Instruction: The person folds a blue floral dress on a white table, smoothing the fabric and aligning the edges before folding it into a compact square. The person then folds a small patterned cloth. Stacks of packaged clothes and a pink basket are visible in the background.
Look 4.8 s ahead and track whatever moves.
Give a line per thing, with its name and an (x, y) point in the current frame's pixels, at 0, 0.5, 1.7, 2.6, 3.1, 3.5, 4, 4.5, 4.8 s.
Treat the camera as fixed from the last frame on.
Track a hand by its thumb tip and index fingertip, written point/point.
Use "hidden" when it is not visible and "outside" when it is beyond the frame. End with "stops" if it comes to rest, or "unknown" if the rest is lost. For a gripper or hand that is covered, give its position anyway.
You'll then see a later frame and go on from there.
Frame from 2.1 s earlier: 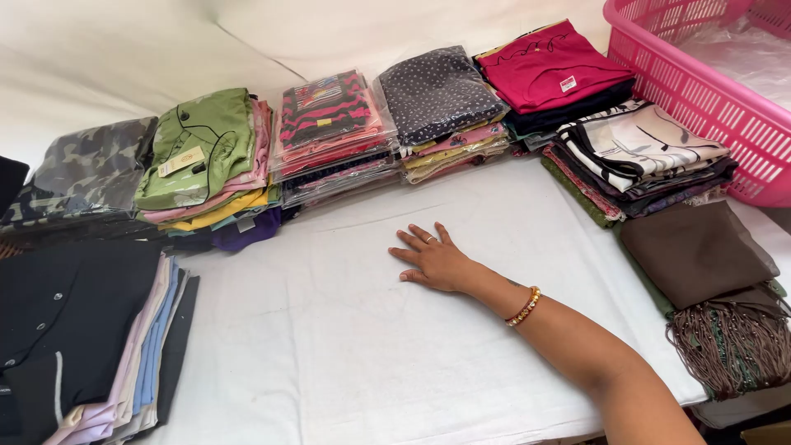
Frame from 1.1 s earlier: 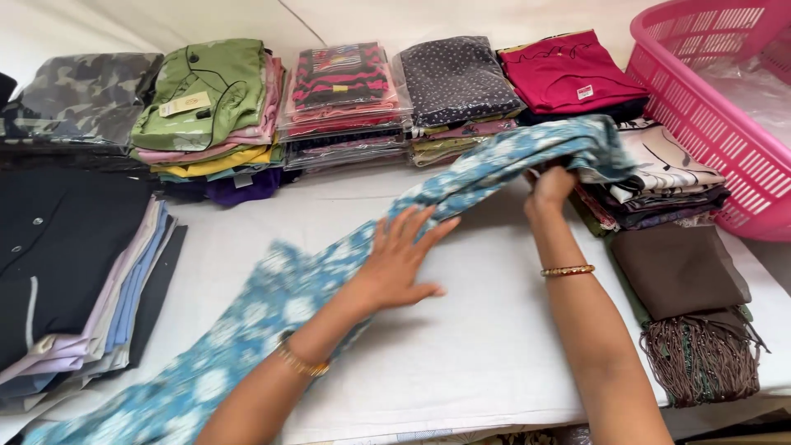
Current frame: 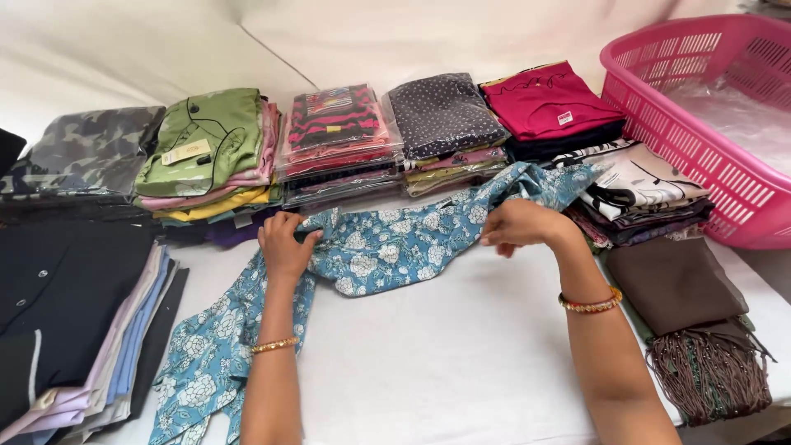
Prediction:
blue floral dress: (371, 251) (372, 242) (364, 269) (397, 255) (446, 267) (417, 238) (372, 266) (326, 295) (335, 287)
left hand: (320, 233)/(304, 221) (297, 202)/(285, 204) (376, 363)/(403, 340) (328, 193)/(307, 172) (388, 188)/(358, 119) (263, 227)/(251, 215) unknown
right hand: (486, 240)/(492, 242) (476, 238)/(465, 228) (458, 244)/(446, 223) (505, 156)/(524, 122) (549, 80)/(581, 40) (701, 62)/(695, 48) unknown

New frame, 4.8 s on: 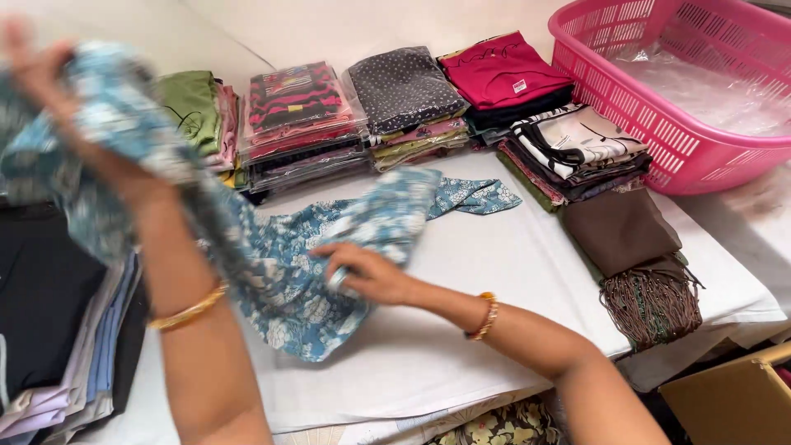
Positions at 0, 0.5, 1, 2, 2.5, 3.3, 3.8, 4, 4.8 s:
blue floral dress: (284, 260) (393, 263) (385, 263) (329, 153) (302, 194) (313, 276) (357, 257) (342, 255) (304, 259)
left hand: (274, 114)/(303, 50) (364, 339)/(384, 277) (331, 345)/(332, 301) unknown
right hand: (348, 293)/(336, 288) (448, 365)/(424, 352) (485, 331)/(458, 284) (629, 9)/outside (605, 206)/(575, 168) (532, 178)/(529, 169) (556, 247)/(524, 212) (572, 258)/(575, 215) (498, 227)/(493, 190)

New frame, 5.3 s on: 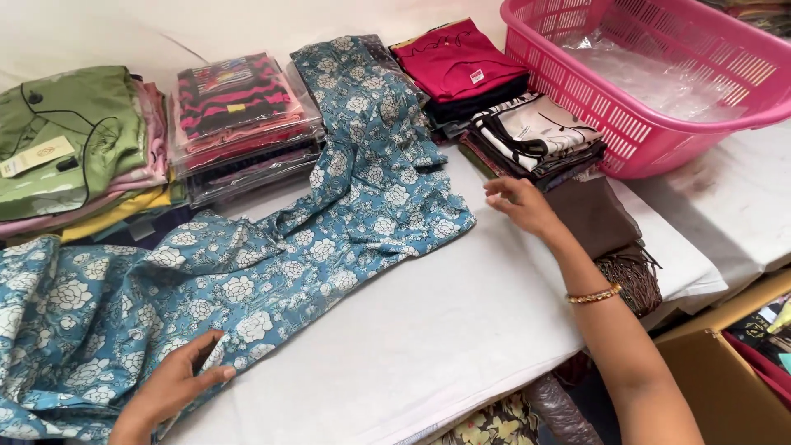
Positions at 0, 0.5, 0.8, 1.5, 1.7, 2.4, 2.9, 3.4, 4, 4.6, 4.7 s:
blue floral dress: (253, 278) (262, 280) (278, 297) (283, 284) (287, 289) (289, 276) (296, 275) (293, 290) (306, 283) (330, 277) (319, 285)
left hand: (229, 362)/(226, 339) (224, 409)/(217, 381) (214, 410)/(209, 403) (197, 334)/(204, 322) (208, 342)/(210, 315) (197, 322)/(191, 291) (219, 376)/(255, 335) (275, 354)/(282, 317) (430, 170)/(457, 147) (391, 151)/(386, 140) (377, 153)/(382, 140)
right hand: (491, 197)/(491, 193) (529, 191)/(531, 193) (565, 246)/(573, 238) (453, 194)/(465, 164) (472, 212)/(478, 169) (489, 179)/(490, 155) (548, 218)/(539, 216) (520, 216)/(505, 213) (500, 209)/(492, 158) (487, 205)/(492, 183) (487, 216)/(490, 190)

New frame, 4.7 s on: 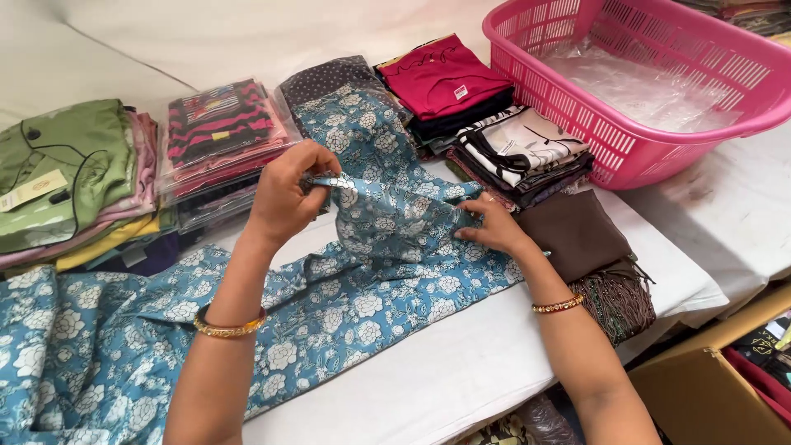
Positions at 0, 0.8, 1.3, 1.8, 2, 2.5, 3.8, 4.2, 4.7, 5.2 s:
blue floral dress: (278, 315) (249, 316) (245, 315) (249, 333) (260, 328) (259, 292) (246, 322) (230, 309) (238, 305) (228, 300)
left hand: (324, 184)/(327, 171) (302, 362)/(313, 338) (272, 373)/(284, 370) (253, 304)/(274, 276) (263, 290)/(274, 265) (151, 222)/(140, 216) (240, 293)/(235, 261) (189, 275)/(180, 268) (335, 265)/(342, 245) (324, 240)/(321, 229)
right hand: (456, 234)/(457, 208) (493, 255)/(488, 228) (505, 253)/(499, 244) (420, 199)/(415, 172) (395, 159)/(408, 134) (406, 98)/(405, 99) (445, 195)/(426, 177) (455, 178)/(450, 169) (459, 204)/(453, 183) (363, 225)/(350, 192)

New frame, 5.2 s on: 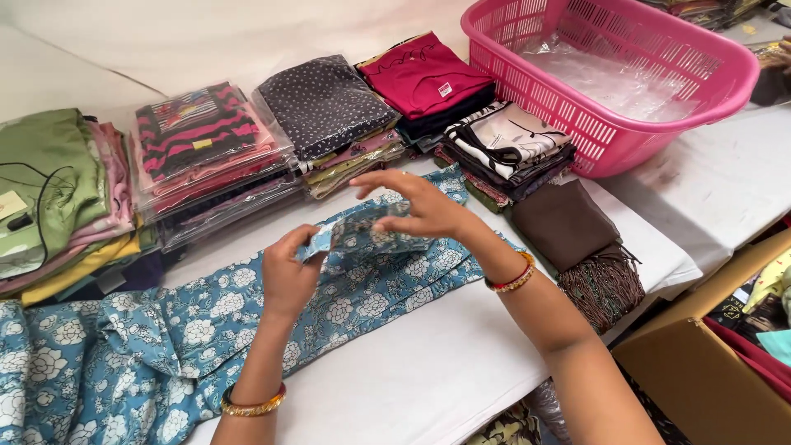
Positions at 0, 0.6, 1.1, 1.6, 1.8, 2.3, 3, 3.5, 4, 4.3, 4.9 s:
blue floral dress: (235, 315) (262, 301) (262, 301) (246, 306) (230, 308) (213, 321) (259, 329) (235, 311) (235, 326) (231, 333) (232, 324)
left hand: (327, 244)/(324, 233) (258, 255)/(262, 249) (254, 264)/(229, 243) (310, 294)/(331, 251) (282, 279)/(300, 245) (277, 260)/(284, 247) (265, 273)/(288, 242) (291, 314)/(299, 280) (263, 271)/(254, 249) (256, 269)/(254, 248) (257, 262)/(246, 237)
right hand: (372, 226)/(357, 192) (423, 202)/(421, 187) (413, 187)/(411, 163) (431, 192)/(422, 192) (426, 188)/(411, 185) (356, 267)/(336, 256) (398, 260)/(382, 250) (420, 222)/(410, 222) (419, 188)/(418, 183) (406, 181)/(399, 176) (376, 258)/(377, 245)

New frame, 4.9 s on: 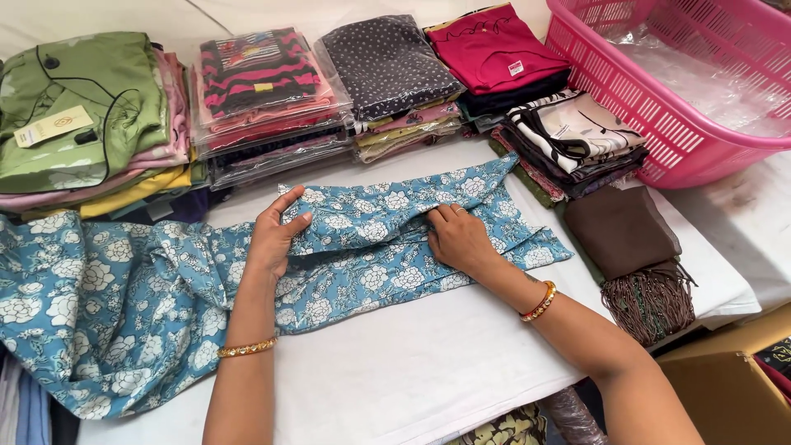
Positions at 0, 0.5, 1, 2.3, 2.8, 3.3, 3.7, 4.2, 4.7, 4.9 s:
blue floral dress: (282, 272) (278, 272) (291, 276) (283, 277) (296, 268) (275, 272) (278, 274) (283, 259) (298, 258) (287, 257)
left hand: (313, 216)/(305, 189) (311, 228)/(299, 199) (311, 262)/(297, 212) (306, 235)/(287, 194) (422, 292)/(429, 241) (263, 348)/(264, 329) (221, 353)/(242, 318) (334, 310)/(334, 280) (491, 191)/(484, 172) (490, 185)/(475, 165)
right hand: (429, 234)/(433, 221) (450, 229)/(454, 225) (462, 195)/(456, 180) (463, 174)/(465, 139) (543, 243)/(536, 209) (526, 278)/(524, 259) (532, 268)/(522, 251) (567, 242)/(542, 204) (536, 194)/(528, 184) (530, 169)/(511, 166)

